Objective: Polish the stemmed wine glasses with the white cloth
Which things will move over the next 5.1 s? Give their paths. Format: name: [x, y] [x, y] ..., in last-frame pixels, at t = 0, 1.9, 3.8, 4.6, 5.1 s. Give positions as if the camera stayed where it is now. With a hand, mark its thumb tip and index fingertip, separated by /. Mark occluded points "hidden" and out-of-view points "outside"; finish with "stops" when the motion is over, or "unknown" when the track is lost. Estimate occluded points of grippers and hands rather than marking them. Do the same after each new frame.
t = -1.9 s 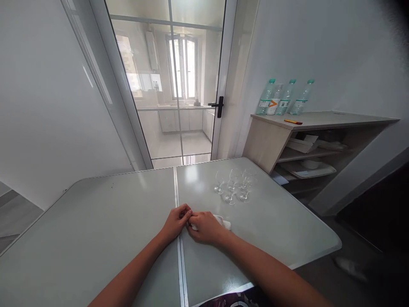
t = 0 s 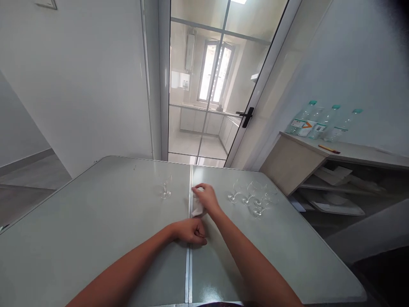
white cloth: [197, 209] [223, 229] [191, 217] [251, 209] [194, 223]
clear stemmed wine glass: [248, 194] [248, 194] [248, 194] [243, 188] [169, 202]
right hand: [192, 190]/[194, 190] [215, 206]/[216, 211] [188, 198]/[188, 192] [244, 184]/[245, 184] [174, 198]/[174, 198]

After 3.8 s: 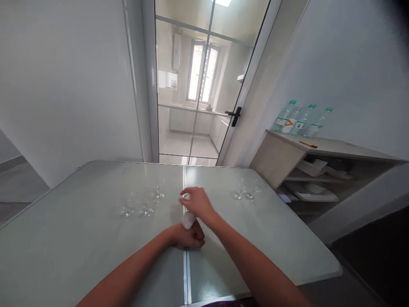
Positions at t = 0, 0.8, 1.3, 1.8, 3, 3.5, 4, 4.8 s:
white cloth: [188, 218] [245, 205] [191, 224] [192, 222] hidden hidden [195, 219] [218, 227]
clear stemmed wine glass: [239, 190] [236, 186] [164, 205] [161, 202] [161, 202] [161, 202] [165, 199] [199, 215]
clear stemmed wine glass: [253, 191] [253, 191] [253, 191] [253, 191] [139, 227] [126, 227] stops
right hand: [183, 200]/[183, 194] [237, 181]/[238, 182] [169, 201]/[169, 201] [180, 196]/[179, 184] [143, 233]/[149, 235] [124, 228]/[135, 209] [177, 190]/[182, 194] [214, 197]/[208, 193]

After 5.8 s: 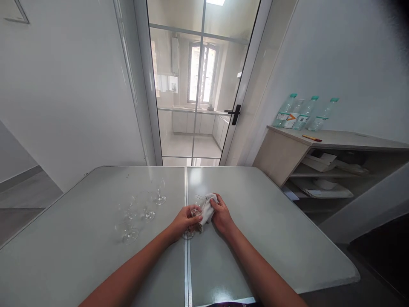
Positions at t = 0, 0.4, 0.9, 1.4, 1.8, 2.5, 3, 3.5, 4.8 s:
white cloth: [207, 211] [210, 212] [206, 210] [212, 194] [204, 202] [205, 208] [204, 208] [204, 202] [198, 200]
clear stemmed wine glass: [195, 217] [196, 216] [191, 210] [199, 207] [199, 205] [200, 212] [200, 212] [199, 205] [203, 211]
left hand: [203, 217]/[201, 213] [203, 216]/[200, 213] [199, 209]/[196, 207] [203, 216]/[200, 210] [203, 217]/[199, 205] [204, 220]/[200, 204] [203, 223]/[202, 208] [199, 215]/[198, 199] [200, 216]/[197, 223]
right hand: [212, 199]/[211, 198] [217, 197]/[213, 196] [214, 200]/[219, 205] [216, 200]/[220, 204] [208, 211]/[205, 201] [211, 205]/[205, 201] [210, 206]/[203, 200] [211, 198]/[205, 191] [213, 195]/[205, 196]

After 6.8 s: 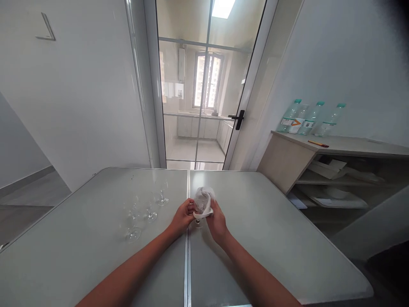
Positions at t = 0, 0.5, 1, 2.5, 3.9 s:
white cloth: [203, 203] [203, 220] [202, 208] [217, 195] [205, 206]
clear stemmed wine glass: [199, 211] [194, 208] [195, 207] [193, 202] [188, 200]
left hand: [202, 215]/[198, 208] [202, 215]/[196, 207] [193, 208]/[194, 197] [192, 207]/[190, 194] [183, 197]/[187, 193]
right hand: [211, 200]/[203, 197] [200, 212]/[199, 214] [199, 215]/[201, 214] [214, 201]/[212, 200] [209, 214]/[209, 219]

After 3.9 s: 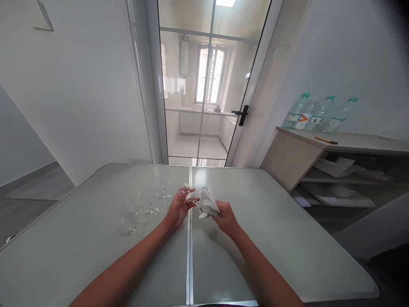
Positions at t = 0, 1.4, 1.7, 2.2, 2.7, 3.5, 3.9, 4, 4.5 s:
white cloth: [207, 203] [217, 211] [223, 203] [236, 228] [229, 212] [231, 198] [199, 192] [198, 192] [221, 214]
clear stemmed wine glass: [165, 190] [165, 190] [165, 190] [165, 190] [165, 190] [165, 190] [165, 190] [164, 190] [197, 212]
clear stemmed wine glass: [190, 197] [197, 203] [194, 201] [199, 208] [228, 195] [230, 188] stops
left hand: [185, 193]/[189, 190] [201, 214]/[194, 197] [195, 205]/[191, 190] [202, 221]/[201, 198] [201, 211]/[200, 194] [195, 204]/[196, 199] [189, 196]/[190, 198] [190, 198]/[191, 200] [195, 200]/[203, 204]
right hand: [211, 211]/[211, 216] [211, 203]/[214, 205] [222, 195]/[222, 200] [207, 212]/[205, 214] [227, 200]/[227, 202] [227, 194]/[226, 191] [167, 187]/[164, 181] [167, 185]/[167, 183] [210, 199]/[209, 197]

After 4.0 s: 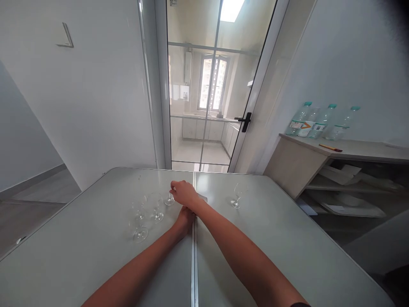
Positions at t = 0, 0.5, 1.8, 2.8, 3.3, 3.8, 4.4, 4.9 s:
white cloth: [202, 199] [227, 221] [226, 204] [221, 214] [221, 215] [216, 216] [219, 212] [217, 217]
clear stemmed wine glass: [169, 195] [202, 219] [199, 203] [209, 213] stops
left hand: [195, 204]/[195, 206] [200, 207]/[207, 211] [201, 207]/[197, 202] [209, 220]/[207, 212] stops
right hand: [172, 191]/[172, 189] [215, 205]/[214, 204] [233, 195]/[232, 204] [225, 209]/[214, 199] [225, 204]/[213, 200] [216, 210]/[209, 208] [219, 206]/[213, 203] [215, 209]/[209, 209]

